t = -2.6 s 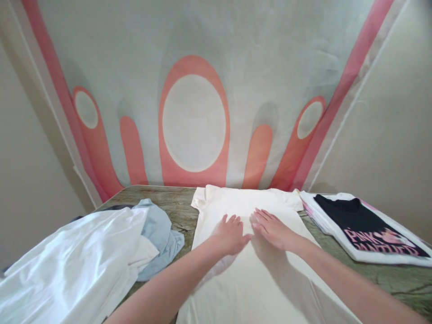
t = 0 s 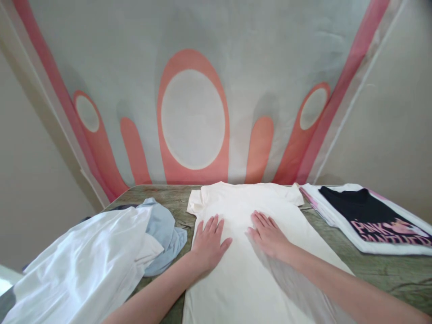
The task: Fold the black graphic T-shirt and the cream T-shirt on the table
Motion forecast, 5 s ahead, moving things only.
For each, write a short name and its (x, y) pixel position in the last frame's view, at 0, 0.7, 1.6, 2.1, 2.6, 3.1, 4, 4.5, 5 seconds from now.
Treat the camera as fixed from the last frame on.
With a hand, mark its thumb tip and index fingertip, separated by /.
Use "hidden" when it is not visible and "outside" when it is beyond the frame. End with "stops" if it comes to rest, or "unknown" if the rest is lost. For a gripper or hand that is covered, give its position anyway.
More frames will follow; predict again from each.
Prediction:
cream T-shirt: (250, 248) (250, 245) (254, 245) (252, 241) (252, 241) (252, 241) (249, 242) (248, 241) (242, 241)
right hand: (249, 227)/(251, 215) (272, 195)/(275, 189) (317, 242)/(308, 227) (272, 211)/(265, 203) (263, 196)/(264, 189) (271, 196)/(269, 190) (291, 189)/(291, 186) (302, 195)/(302, 197) (261, 198)/(260, 193)

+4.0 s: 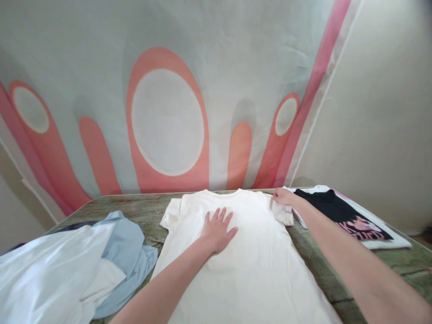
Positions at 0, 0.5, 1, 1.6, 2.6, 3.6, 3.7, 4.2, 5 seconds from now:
cream T-shirt: (231, 254) (230, 251) (223, 253) (221, 258) (221, 251) (221, 252) (221, 252) (222, 251) (225, 250)
left hand: (237, 228)/(232, 213) (190, 215)/(185, 206) (170, 208)/(164, 204) (155, 230)/(157, 221) (173, 205)/(168, 205) (204, 209)/(200, 202) (201, 208)/(195, 200) (191, 193)/(191, 196) (196, 193)/(194, 194)
right hand: (269, 194)/(270, 191) (280, 200)/(280, 201) (241, 205)/(241, 199) (238, 207)/(240, 199) (239, 207)/(240, 200) unknown

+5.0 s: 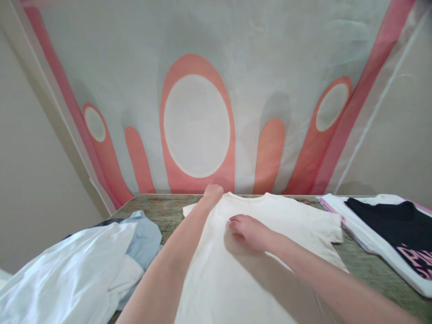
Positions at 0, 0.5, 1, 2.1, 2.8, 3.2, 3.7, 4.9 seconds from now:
cream T-shirt: (255, 259) (259, 249) (259, 248) (271, 272) (261, 260) (260, 265) (261, 264) (263, 256)
left hand: (222, 195)/(220, 196) (221, 194)/(221, 194) (223, 188)/(227, 186) (213, 193)/(214, 191) (184, 200)/(187, 197) (185, 200)/(187, 196) (185, 200)/(186, 197) (185, 197)/(185, 192)
right hand: (235, 234)/(231, 230) (211, 253)/(208, 247) (217, 247)/(212, 247) (302, 256)/(290, 236) (306, 300)/(290, 264) outside outside unknown

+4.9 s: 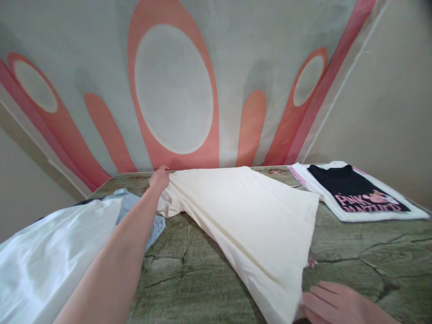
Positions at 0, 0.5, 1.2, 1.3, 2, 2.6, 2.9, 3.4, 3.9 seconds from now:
cream T-shirt: (242, 216) (238, 217) (236, 214) (236, 215) (230, 217) stops
left hand: (168, 174)/(168, 170) (169, 179)/(162, 179) (170, 184)/(168, 187) (167, 185)/(163, 185) (246, 224)/(247, 213) (287, 297)/(282, 287) (275, 266)/(277, 272) (290, 286)/(290, 285) (309, 283)/(298, 281)

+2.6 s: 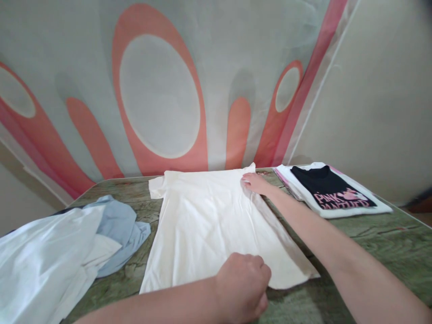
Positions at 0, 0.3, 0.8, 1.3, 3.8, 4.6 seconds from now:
cream T-shirt: (215, 221) (212, 220) (214, 220) (214, 222) (212, 212) (236, 205)
left hand: (264, 296)/(261, 286) (254, 266)/(256, 272) (268, 285)/(268, 284) (287, 281)/(278, 280) (174, 277)/(185, 276) (165, 241)/(171, 240)
right hand: (245, 184)/(242, 183) (265, 229)/(264, 231) (285, 251)/(285, 255) (248, 175)/(248, 170) (272, 167)/(271, 169) (297, 182)/(299, 185)

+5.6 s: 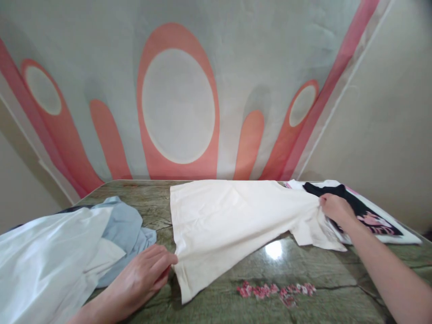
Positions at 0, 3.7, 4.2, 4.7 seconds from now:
cream T-shirt: (240, 218) (239, 230) (240, 230) (241, 227)
left hand: (166, 266)/(175, 267) (171, 243)/(173, 246) (173, 240)/(174, 243) (169, 242)/(178, 240)

